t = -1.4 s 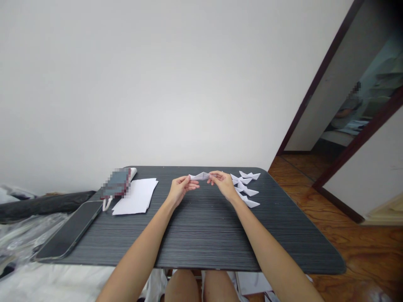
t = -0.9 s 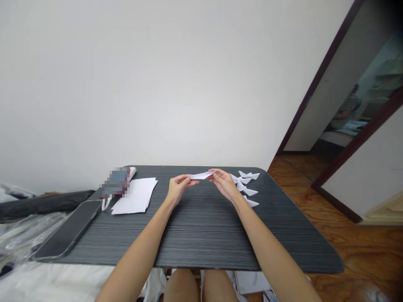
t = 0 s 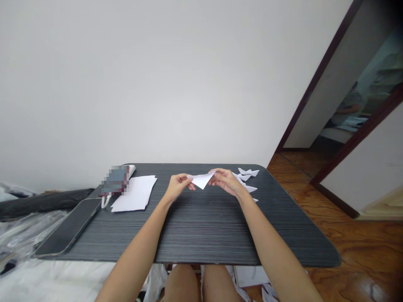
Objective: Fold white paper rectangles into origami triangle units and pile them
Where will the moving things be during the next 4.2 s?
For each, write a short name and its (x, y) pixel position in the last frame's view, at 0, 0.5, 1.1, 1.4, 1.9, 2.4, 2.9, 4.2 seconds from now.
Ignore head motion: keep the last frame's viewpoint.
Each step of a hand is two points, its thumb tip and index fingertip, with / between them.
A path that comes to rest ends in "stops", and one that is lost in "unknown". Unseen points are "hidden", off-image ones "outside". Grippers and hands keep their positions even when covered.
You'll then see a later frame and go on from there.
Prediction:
folded white origami paper: (202, 180) (202, 180) (199, 179) (197, 180) (199, 171) (198, 169) (199, 171) (199, 176)
left hand: (194, 178)/(195, 180) (193, 178)/(194, 176) (192, 177)/(191, 176) (192, 177)/(191, 175) (189, 174)/(189, 172) (188, 174)/(188, 171) (190, 175)/(190, 170) (202, 185)/(200, 172)
right hand: (215, 175)/(210, 173) (213, 177)/(210, 176) (211, 176)/(209, 175) (209, 178)/(207, 178) (209, 172)/(208, 172) (210, 170)/(211, 170) (210, 171)/(209, 170) (201, 179)/(199, 177)

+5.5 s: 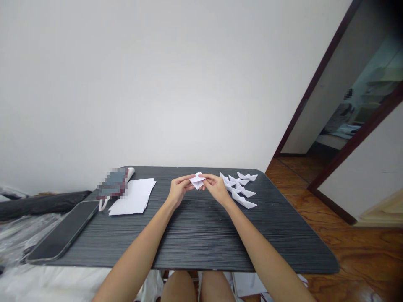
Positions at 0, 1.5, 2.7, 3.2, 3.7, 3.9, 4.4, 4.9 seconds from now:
folded white origami paper: (198, 180) (198, 194) (200, 179) (202, 178) (200, 182) stops
left hand: (192, 180)/(195, 177) (198, 183)/(198, 185) (196, 181)/(198, 180) (198, 182)/(200, 179) (195, 180)/(197, 181) (195, 180)/(196, 180) (196, 181)/(198, 178) (198, 182)/(200, 181)
right hand: (202, 180)/(198, 176) (197, 187)/(197, 190) (204, 183)/(201, 177) (204, 181)/(202, 180) (204, 182)/(206, 180) (204, 181)/(209, 180) stops

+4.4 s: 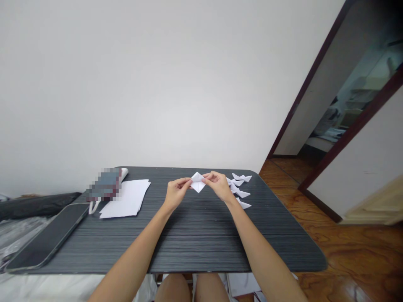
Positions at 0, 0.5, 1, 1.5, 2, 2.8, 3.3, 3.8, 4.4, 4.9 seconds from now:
left hand: (192, 182)/(194, 179) (194, 183)/(196, 182) (195, 184)/(196, 185) (191, 180)/(192, 181) (190, 180)/(191, 180) (192, 181)/(194, 181) (194, 187)/(197, 179) (196, 186)/(195, 193) (195, 184)/(195, 188) (194, 183)/(195, 183)
right hand: (203, 181)/(208, 182) (201, 182)/(206, 183) (198, 184)/(199, 177) (200, 182)/(199, 174) (202, 181)/(201, 182) (199, 182)/(198, 181) (205, 179)/(200, 179) (198, 185)/(196, 189) (199, 184)/(197, 189) (202, 184)/(195, 179)

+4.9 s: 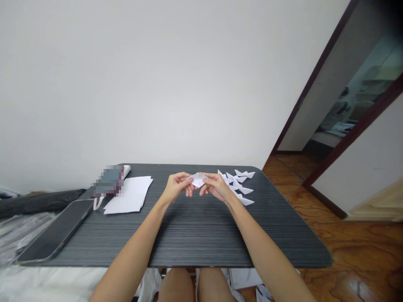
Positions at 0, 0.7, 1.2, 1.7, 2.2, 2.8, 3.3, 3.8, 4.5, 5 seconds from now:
left hand: (194, 180)/(195, 180) (192, 184)/(197, 181) (194, 181)/(197, 181) (196, 184)/(199, 186) (195, 183)/(199, 186) (198, 185)/(200, 177) (197, 185)/(201, 176) (195, 182)/(197, 176) (199, 184)/(193, 177) (203, 187)/(202, 192)
right hand: (202, 180)/(195, 175) (205, 184)/(198, 182) (201, 183)/(196, 176) (200, 180)/(196, 181) (201, 177)/(197, 180) (197, 182)/(198, 170) (198, 182)/(198, 165) (199, 179)/(198, 169) (200, 179)/(198, 176) (199, 178)/(196, 179)

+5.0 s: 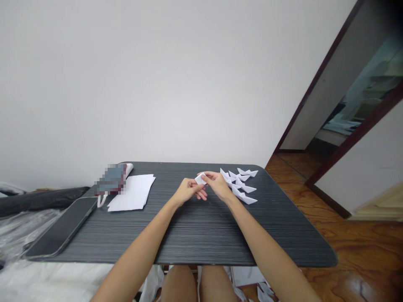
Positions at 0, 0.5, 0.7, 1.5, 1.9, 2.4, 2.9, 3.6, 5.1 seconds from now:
left hand: (206, 185)/(205, 190) (208, 186)/(208, 194) (203, 181)/(203, 183) (198, 183)/(199, 184) (196, 184)/(199, 183) (191, 179)/(195, 182) (199, 185)/(199, 182) (199, 184)/(202, 179) (197, 186)/(201, 183)
right hand: (202, 176)/(199, 178) (205, 173)/(202, 179) (204, 174)/(200, 177) (200, 185)/(196, 188) (200, 186)/(196, 187) (205, 185)/(197, 182) (202, 185)/(198, 183) (201, 182)/(198, 184) (204, 186)/(201, 184)

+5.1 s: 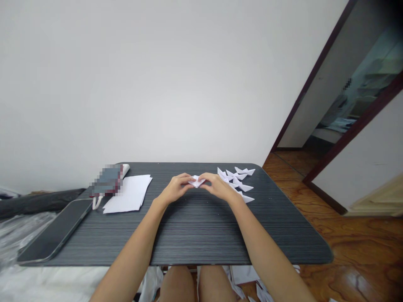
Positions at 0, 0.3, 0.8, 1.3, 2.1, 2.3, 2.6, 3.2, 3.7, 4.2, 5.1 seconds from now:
folded white origami paper: (196, 181) (196, 180) (195, 177) (194, 178) (195, 177) (194, 176) (193, 180) (194, 183) (194, 180) (193, 181) (218, 186)
left hand: (194, 186)/(198, 182) (194, 185)/(198, 182) (194, 180)/(192, 170) (196, 181)/(200, 180) (188, 172)/(192, 180) (186, 172)/(187, 184) (193, 180)/(192, 186) (195, 184)/(194, 186) (189, 176)/(195, 181) (191, 178)/(193, 173) (153, 184)/(145, 181)
right hand: (201, 186)/(198, 183) (201, 184)/(199, 185) (199, 181)/(201, 182) (199, 179)/(201, 179) (202, 173)/(199, 175) (202, 173)/(199, 175) (199, 179)/(197, 179) (198, 182)/(194, 183) (201, 179)/(195, 179) (199, 181)/(191, 178) (218, 188)/(214, 186)

